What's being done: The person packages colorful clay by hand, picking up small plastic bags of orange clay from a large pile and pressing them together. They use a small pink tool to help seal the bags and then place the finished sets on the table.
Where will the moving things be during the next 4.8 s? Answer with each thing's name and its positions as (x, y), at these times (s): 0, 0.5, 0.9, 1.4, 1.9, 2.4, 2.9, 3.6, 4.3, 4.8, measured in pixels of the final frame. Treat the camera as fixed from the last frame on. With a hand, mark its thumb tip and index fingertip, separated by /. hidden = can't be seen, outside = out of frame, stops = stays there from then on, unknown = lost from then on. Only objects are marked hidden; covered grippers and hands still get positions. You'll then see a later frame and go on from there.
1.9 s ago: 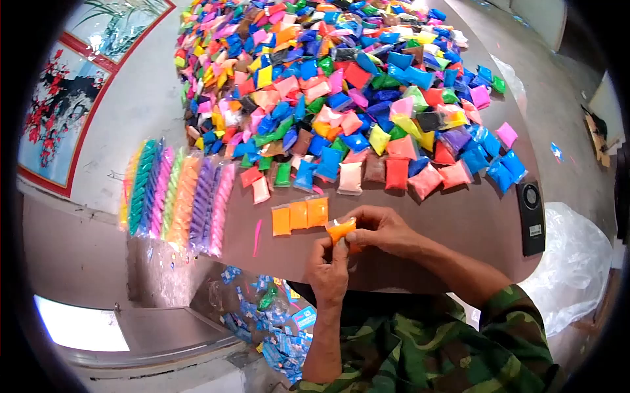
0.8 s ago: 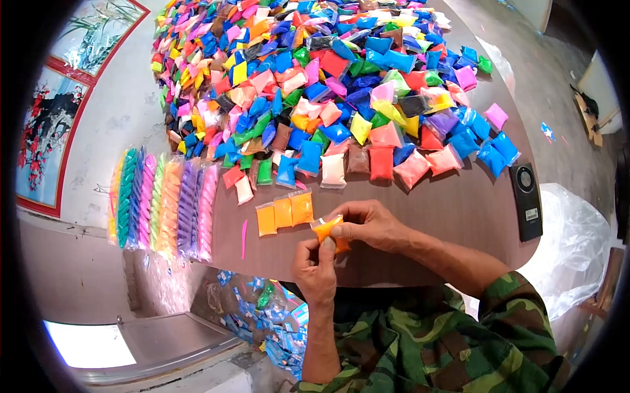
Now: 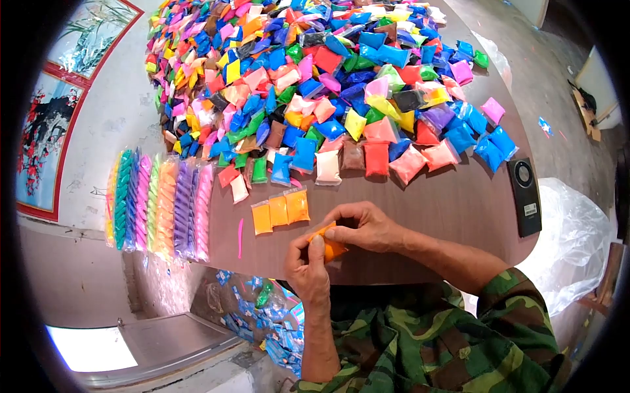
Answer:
small bag of orange clay: (326, 241) (318, 230) (320, 227) (321, 233) (321, 240) (324, 240) (321, 228) (319, 228) (324, 234) (326, 241)

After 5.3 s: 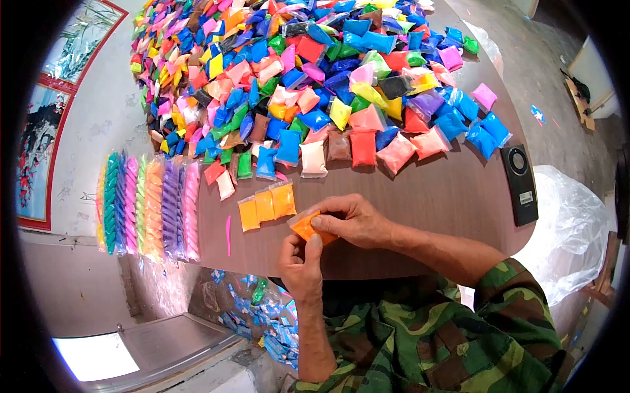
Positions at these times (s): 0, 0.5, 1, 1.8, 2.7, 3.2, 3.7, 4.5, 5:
small bag of orange clay: (310, 228) (307, 221) (305, 221) (307, 230) (317, 241) (313, 234) (306, 245) (300, 236) (302, 241)
left hand: (313, 236)/(308, 230) (311, 238)/(310, 232) (308, 238)/(308, 235) (305, 238)/(303, 231) (302, 236)/(302, 232) (311, 242)/(308, 237) (296, 251)/(289, 243) (293, 249)/(292, 242) (299, 249)/(295, 240)
right hand: (315, 223)/(302, 219) (316, 221)/(302, 213) (316, 232)/(299, 215) (317, 233)/(306, 225) (315, 229)/(307, 227) (315, 221)/(308, 222) (319, 240)/(317, 235) (316, 232)/(314, 226) (319, 235)/(316, 230)

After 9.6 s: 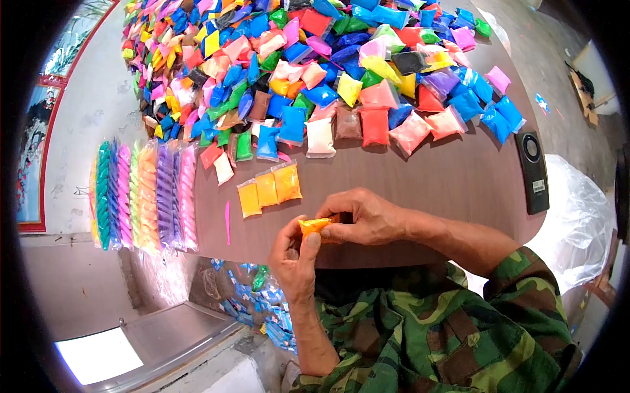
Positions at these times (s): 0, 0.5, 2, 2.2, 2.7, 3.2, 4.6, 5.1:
left hand: (312, 229)/(306, 222) (311, 230)/(304, 224) (312, 231)/(304, 224) (311, 237)/(303, 230) (300, 234)/(297, 226) (313, 235)/(304, 226) (308, 239)/(304, 231) (304, 241)/(299, 232)

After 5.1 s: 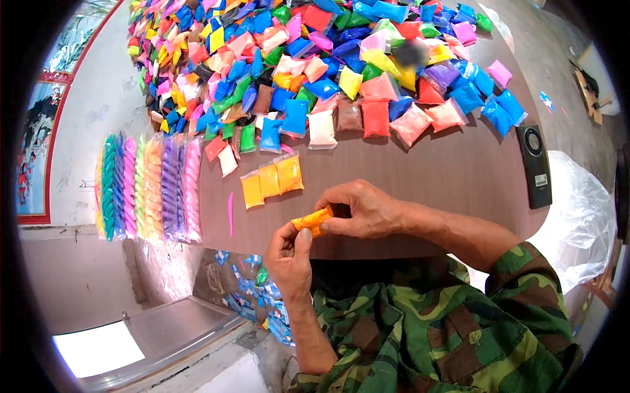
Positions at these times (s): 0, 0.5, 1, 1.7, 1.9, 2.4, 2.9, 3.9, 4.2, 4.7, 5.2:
small bag of orange clay: (312, 221) (315, 227) (312, 221) (312, 221) (314, 212) (327, 212) (327, 216) (329, 222) (329, 223) (332, 225) (331, 214)
left hand: (305, 230)/(299, 222) (312, 228)/(303, 219) (310, 229)/(297, 216) (319, 222)/(311, 213) (318, 220)/(310, 207) (323, 221)/(321, 211) (327, 228)/(320, 217) (324, 225)/(323, 218) (326, 225)/(323, 217) (320, 223)/(319, 216) (327, 223)/(323, 212)
right hand: (327, 227)/(323, 216) (329, 230)/(324, 219) (325, 228)/(321, 213) (321, 216)/(318, 209) (325, 211)/(321, 202) (336, 211)/(332, 198) (336, 214)/(332, 203) (332, 217)/(331, 207) (335, 216)/(332, 207) (337, 215)/(335, 210) (343, 208)/(338, 200)

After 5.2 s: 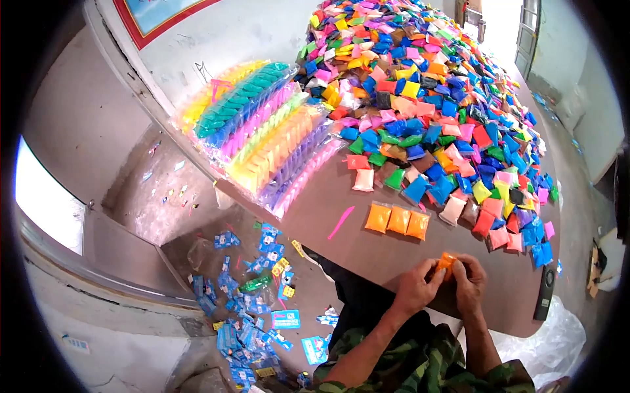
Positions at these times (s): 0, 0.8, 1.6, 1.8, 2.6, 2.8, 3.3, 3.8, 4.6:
left hand: (443, 270)/(439, 262) (445, 269)/(441, 264) (442, 268)/(438, 266) (446, 266)/(440, 264) (443, 265)/(441, 261) (448, 269)/(443, 261) (446, 270)/(441, 263) (445, 267)/(440, 263) (418, 274)/(411, 263)
right hand: (456, 265)/(454, 259) (454, 265)/(454, 256) (452, 268)/(451, 261) (453, 267)/(452, 261) (453, 267)/(451, 263) (461, 261)/(458, 258) (457, 264)/(458, 255) (454, 266)/(455, 259) (451, 271)/(463, 249)

